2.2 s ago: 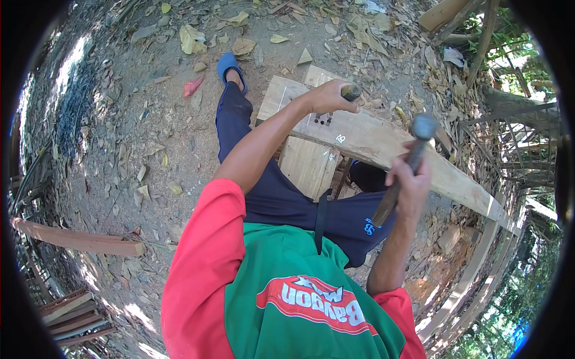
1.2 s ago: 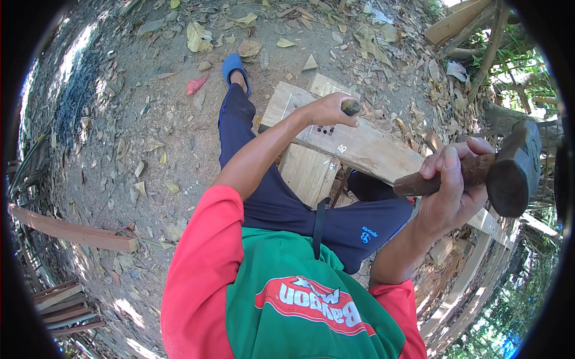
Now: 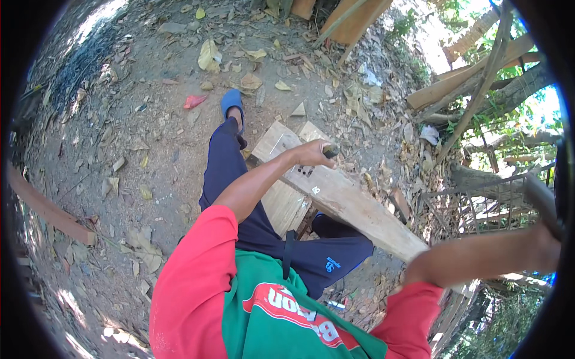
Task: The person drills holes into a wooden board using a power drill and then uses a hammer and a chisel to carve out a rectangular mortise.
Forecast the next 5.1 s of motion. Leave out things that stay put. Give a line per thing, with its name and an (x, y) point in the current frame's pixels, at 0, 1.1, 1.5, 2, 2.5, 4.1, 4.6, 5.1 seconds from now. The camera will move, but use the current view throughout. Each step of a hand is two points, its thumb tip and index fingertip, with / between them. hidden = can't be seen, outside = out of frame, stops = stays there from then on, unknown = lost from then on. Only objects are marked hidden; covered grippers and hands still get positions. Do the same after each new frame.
wooden-handled chisel: (324, 153) (326, 150) (328, 150) (327, 153) (326, 154) (323, 155) (307, 155) (322, 158)
small sledge hammer: (544, 205) (291, 216) (291, 216) (291, 216) (291, 216) (517, 237) (329, 160) hidden
right hand: (522, 194)/(524, 180) (289, 235)/(297, 230) (288, 234)/(297, 229) (288, 234)/(297, 230) (289, 234)/(297, 230) (514, 212)/(513, 204) (336, 181)/(348, 170) unknown

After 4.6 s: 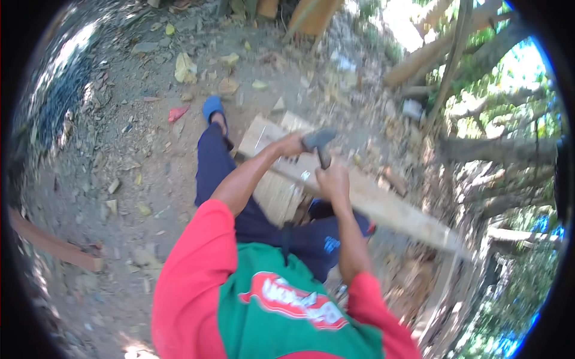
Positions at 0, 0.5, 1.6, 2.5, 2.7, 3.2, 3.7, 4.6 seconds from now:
wooden-handled chisel: (299, 146) (315, 147) (309, 130) (314, 130) (313, 141) (314, 146) (315, 147) (318, 149)
small sledge hammer: (321, 146) hidden (292, 207) (298, 201) (297, 202) (297, 203) (297, 203) (340, 191)
left hand: (320, 158)/(324, 146) (325, 159)/(320, 153) (327, 101)/(319, 109) (329, 134)/(320, 132) (326, 145)/(318, 143) (325, 156)/(318, 152) (326, 157)/(319, 154) (328, 161)/(321, 157)

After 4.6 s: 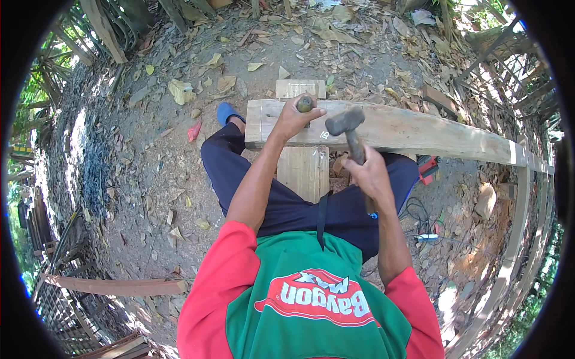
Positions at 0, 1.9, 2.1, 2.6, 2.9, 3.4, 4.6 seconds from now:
wooden-handled chisel: (305, 107) (310, 110) (307, 113) (291, 108) (274, 109) (296, 109) (297, 110)
small sledge hammer: (352, 139) (345, 158) (319, 177) stops
left hand: (325, 112)/(315, 111) (311, 114)/(308, 94) (227, 102)/(216, 78) (305, 107)/(298, 105) (284, 102)/(278, 104) (315, 111)/(306, 111) (316, 110)/(307, 110)
right hand: (346, 163)/(351, 158) (342, 172)/(345, 172) (325, 198)/(334, 191) stops

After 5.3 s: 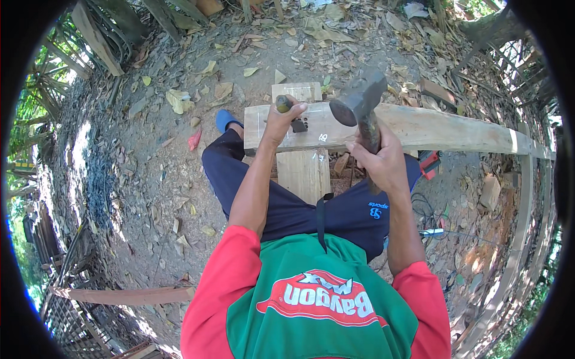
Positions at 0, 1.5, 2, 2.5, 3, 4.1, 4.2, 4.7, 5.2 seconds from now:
wooden-handled chisel: (289, 110) (306, 109) (302, 110) (296, 119) (303, 113) (268, 121) (265, 125) (297, 126) (279, 105)
small sledge hammer: (365, 118) hidden (340, 168) (325, 182) stops
left hand: (304, 106)/(298, 109) (328, 112)/(316, 114) (323, 112)/(312, 112) (260, 104)/(245, 85) (321, 119)/(313, 115) (272, 117)/(268, 120) (259, 117)/(257, 123) (293, 117)/(289, 117) (286, 93)/(282, 94)

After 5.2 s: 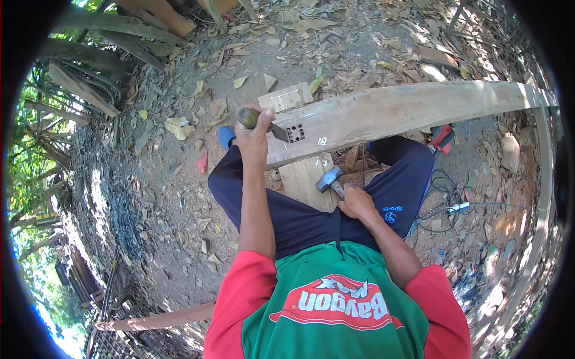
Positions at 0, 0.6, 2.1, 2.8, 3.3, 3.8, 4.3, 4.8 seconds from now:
wooden-handled chisel: (263, 125) (277, 130) (282, 120) (287, 118) (292, 108) (303, 108) (298, 109) (296, 122)
small sledge hammer: (333, 184) (332, 185) (332, 184) (333, 62) (325, 96) (409, 56) hidden (315, 118)
left hand: (268, 111)/(264, 112) (288, 119)/(282, 121) (298, 108)/(292, 113) (303, 110)/(298, 112) (316, 106)/(309, 104) (327, 105)/(318, 103) (323, 110)/(315, 103) (312, 106)/(309, 90)
right hand: (344, 202)/(348, 193) (343, 202)/(347, 194) (341, 202)/(347, 194) (328, 128)/(341, 106) (336, 127)/(338, 117) unknown

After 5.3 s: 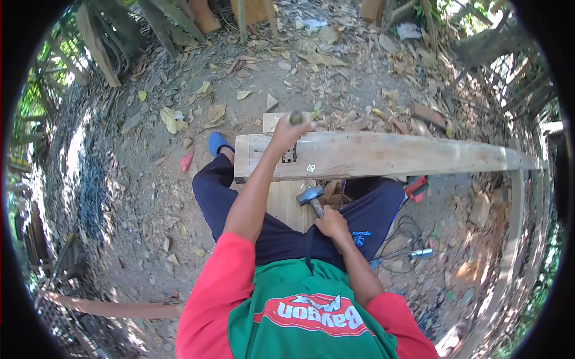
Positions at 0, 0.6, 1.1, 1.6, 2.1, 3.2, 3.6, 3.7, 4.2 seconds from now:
wooden-handled chisel: (295, 123) (260, 117) (271, 145) (278, 147) (281, 148) (288, 141) (288, 142) (297, 135) (302, 127)
small sledge hammer: (314, 201) (313, 202) (313, 202) (313, 202) (313, 203) (347, 150) (299, 133) (319, 127) hidden
left hand: (313, 126)/(304, 131) (276, 106)/(266, 110) (285, 135)/(278, 139) (293, 140)/(288, 142) (299, 140)/(290, 144) (305, 133)/(297, 138) (308, 133)/(305, 125) (316, 131)/(309, 127) (321, 131)/(313, 129)
right hand: (318, 221)/(327, 214) (316, 222)/(325, 215) (318, 223)/(326, 216) (318, 223)/(326, 216) (319, 222)/(325, 216) (341, 176)/(344, 162) (317, 157)/(321, 146) (331, 157)/(332, 146) unknown

